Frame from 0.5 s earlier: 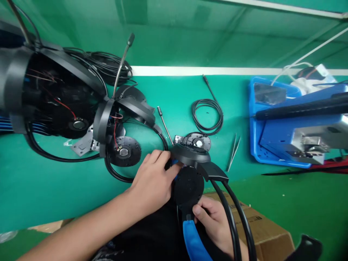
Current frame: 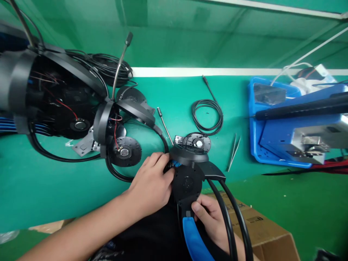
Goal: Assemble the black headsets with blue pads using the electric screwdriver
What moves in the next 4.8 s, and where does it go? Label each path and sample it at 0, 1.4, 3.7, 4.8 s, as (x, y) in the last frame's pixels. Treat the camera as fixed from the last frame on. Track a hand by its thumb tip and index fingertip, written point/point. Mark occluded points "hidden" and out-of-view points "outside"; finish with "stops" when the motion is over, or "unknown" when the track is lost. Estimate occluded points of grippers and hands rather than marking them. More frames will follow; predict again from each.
black headset with blue pad: (198, 183) (194, 183) (194, 144) (236, 169)
left hand: (169, 178)/(173, 174) (168, 176)/(172, 170) (232, 148)/(219, 132) (231, 148)/(225, 147)
right hand: (192, 203)/(196, 220) (185, 186)/(189, 181) (210, 240)/(198, 244) (239, 152)/(232, 148)

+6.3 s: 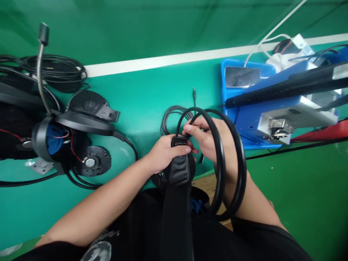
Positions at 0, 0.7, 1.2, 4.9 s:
left hand: (196, 151)/(192, 148) (196, 154)/(193, 152) (194, 149)/(192, 148) (188, 149)/(187, 147)
right hand: (183, 124)/(185, 132) (186, 131)/(188, 134) (177, 134)/(175, 129) unknown

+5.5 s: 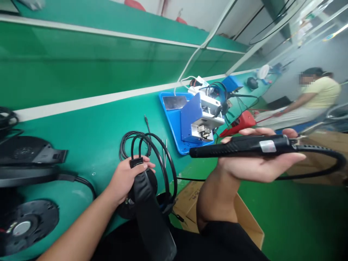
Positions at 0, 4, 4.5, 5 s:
black headset with blue pad: (147, 188) (150, 189) (147, 205) (151, 207)
black electric screwdriver: (245, 148) (201, 181) (267, 142) (254, 134)
left hand: (151, 165)/(147, 161) (145, 169)/(142, 166) (137, 189)/(153, 177) (145, 194)/(152, 178)
right hand: (299, 160)/(280, 132) (274, 206)/(237, 172) (327, 161)/(324, 146) (307, 144)/(295, 127)

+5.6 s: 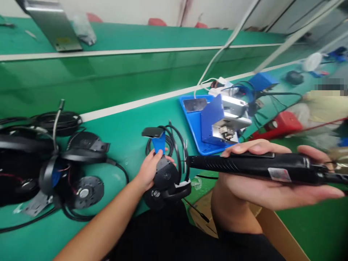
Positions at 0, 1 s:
black headset with blue pad: (166, 170) (172, 167)
black electric screwdriver: (256, 166) (216, 152)
left hand: (165, 151)/(165, 151) (163, 163)/(165, 154)
right hand: (343, 184)/(300, 146) (271, 153)/(234, 129)

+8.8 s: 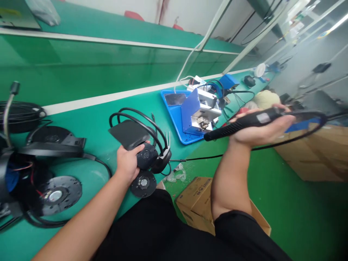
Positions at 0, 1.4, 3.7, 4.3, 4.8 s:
black headset with blue pad: (142, 149) (152, 145) (153, 138) stops
black electric screwdriver: (245, 123) (207, 161) (220, 148) (216, 147) (215, 146)
right hand: (292, 124)/(279, 108) (259, 177)/(226, 144) (268, 167)/(260, 127) (268, 165)/(251, 129) (265, 164)/(249, 120)

